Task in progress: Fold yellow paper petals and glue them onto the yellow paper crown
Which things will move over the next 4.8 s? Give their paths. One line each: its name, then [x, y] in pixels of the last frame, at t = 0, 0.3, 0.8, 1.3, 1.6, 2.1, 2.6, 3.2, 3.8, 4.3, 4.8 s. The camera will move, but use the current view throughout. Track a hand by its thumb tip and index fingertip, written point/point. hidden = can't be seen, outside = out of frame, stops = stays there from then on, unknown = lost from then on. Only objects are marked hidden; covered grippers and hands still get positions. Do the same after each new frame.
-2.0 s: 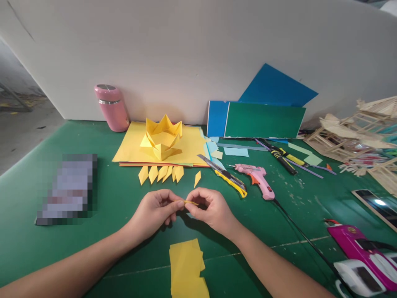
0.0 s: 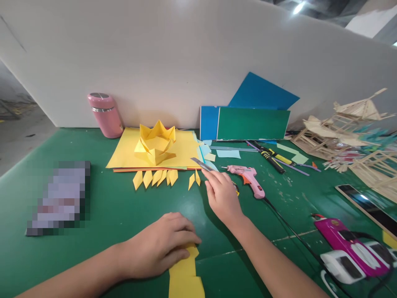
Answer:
small yellow paper square: [185, 258] [184, 229] [179, 209] [172, 200] [176, 204] [182, 204] [186, 203] [183, 207] [183, 212] [184, 204] [184, 203]
pile of yellow paper squares: [183, 267] [181, 255] stops
left hand: [187, 249]/[201, 248] [184, 220]/[191, 207] [179, 202]/[171, 194] [173, 197]/[167, 192] [176, 200]/[168, 198] [179, 205]/[179, 201] [178, 208]/[176, 205] [181, 209]/[180, 209] [180, 211]/[185, 213] [178, 207]/[183, 209] [179, 207]/[184, 208]
right hand: [208, 180]/[199, 171] [200, 192]/[189, 190] [189, 211]/[183, 215] [196, 209]/[197, 212] [186, 210]/[179, 210] [185, 206]/[188, 209] [184, 206]/[184, 201] [186, 202]/[188, 208] [184, 203]/[187, 210] [179, 211]/[190, 214] [188, 199]/[194, 203]

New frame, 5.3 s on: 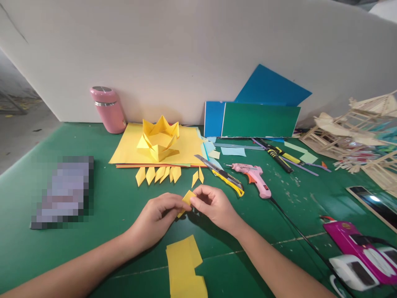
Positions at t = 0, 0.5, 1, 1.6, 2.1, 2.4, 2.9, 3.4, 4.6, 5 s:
small yellow paper square: [187, 201] [191, 193] [187, 194] [182, 199] [185, 202] [184, 202] [184, 205] [185, 202] stops
left hand: [180, 206]/[190, 212] [178, 206]/[186, 212] [181, 193]/[179, 193] [180, 203]/[176, 198] [178, 208]/[182, 211] [177, 204]/[181, 210] [177, 206]/[182, 211] [177, 207]/[183, 212] [178, 209]/[183, 213] [177, 217]/[179, 222]
right hand: [189, 199]/[196, 204] [200, 185]/[204, 194] [195, 190]/[198, 194] [192, 201]/[185, 195] [186, 213]/[184, 215] [185, 213]/[184, 216] [184, 219]/[184, 218] [186, 209]/[189, 216] [187, 211]/[183, 216] [188, 212]/[181, 215]

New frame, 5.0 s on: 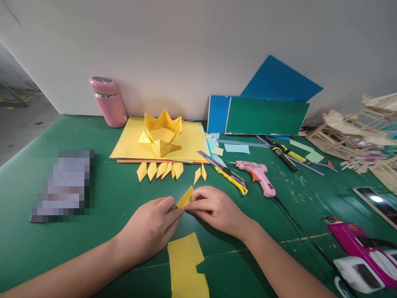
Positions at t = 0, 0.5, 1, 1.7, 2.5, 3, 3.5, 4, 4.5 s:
small yellow paper square: [185, 198] [185, 199] [184, 198] [184, 198] [184, 198] [184, 198] [185, 200] [192, 210] [194, 211]
left hand: [179, 213]/[180, 218] [175, 219]/[178, 220] [174, 214]/[178, 217] [174, 213]/[179, 211] [178, 219]/[181, 221] [174, 222]/[182, 214] [175, 216]/[180, 215] [181, 213]/[184, 212] [179, 217]/[189, 218]
right hand: [190, 208]/[183, 212] [192, 209]/[186, 213] [192, 209]/[188, 214] [192, 208]/[189, 216] [192, 208]/[191, 217] [192, 207]/[192, 217] [199, 203]/[190, 206] [195, 202]/[184, 198] [193, 200]/[185, 199]

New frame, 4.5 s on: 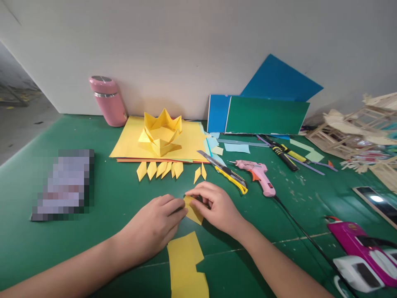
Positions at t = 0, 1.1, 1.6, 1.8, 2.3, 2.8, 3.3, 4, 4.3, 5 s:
left hand: [179, 216]/[189, 217] [178, 216]/[186, 217] [176, 221]/[188, 214] [169, 221]/[184, 217] [166, 222]/[189, 206] [163, 224]/[188, 209] [172, 222]/[185, 213] [173, 220]/[188, 213] [175, 222]/[188, 215] [173, 222]/[186, 215]
right hand: [192, 200]/[185, 198] [193, 200]/[188, 208] [202, 199]/[193, 208] [205, 195]/[196, 202] [194, 200]/[192, 203] [196, 203]/[196, 208] [195, 202]/[192, 206] [190, 206]/[193, 214] stops

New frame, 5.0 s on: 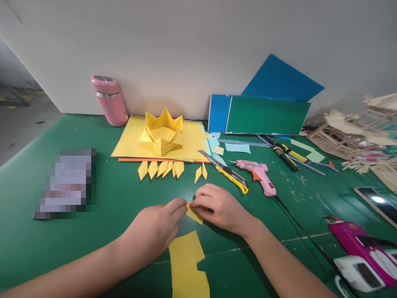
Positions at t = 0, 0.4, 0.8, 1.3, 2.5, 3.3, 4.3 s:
small yellow paper square: [194, 214] [193, 212] [194, 206] [191, 200] stops
left hand: [174, 221]/[186, 215] [176, 221]/[186, 215] [172, 219]/[183, 216] [176, 208]/[189, 211] [175, 210]/[188, 217] [178, 211]/[191, 220] [178, 213]/[194, 218]
right hand: [193, 206]/[193, 212] [200, 207]/[207, 217] [198, 207]/[196, 208] [194, 208]/[193, 213] [192, 205]/[196, 209] stops

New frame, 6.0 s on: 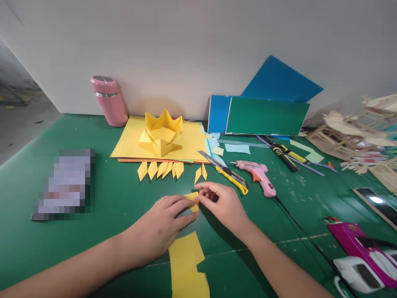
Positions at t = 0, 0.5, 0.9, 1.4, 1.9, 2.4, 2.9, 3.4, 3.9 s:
left hand: [176, 223]/[198, 218] [174, 220]/[196, 216] [173, 219]/[197, 217] [175, 220]/[197, 217] [176, 221]/[196, 216] [175, 215]/[195, 209] [173, 207]/[189, 210] [175, 208]/[192, 210] [176, 211]/[192, 212]
right hand: [199, 195]/[194, 190] [196, 196]/[194, 203] [195, 197]/[193, 204] [194, 197]/[192, 205] [199, 200]/[196, 207] [200, 199]/[194, 202] [194, 211]/[186, 198] [194, 210]/[192, 213] [195, 202]/[197, 209]

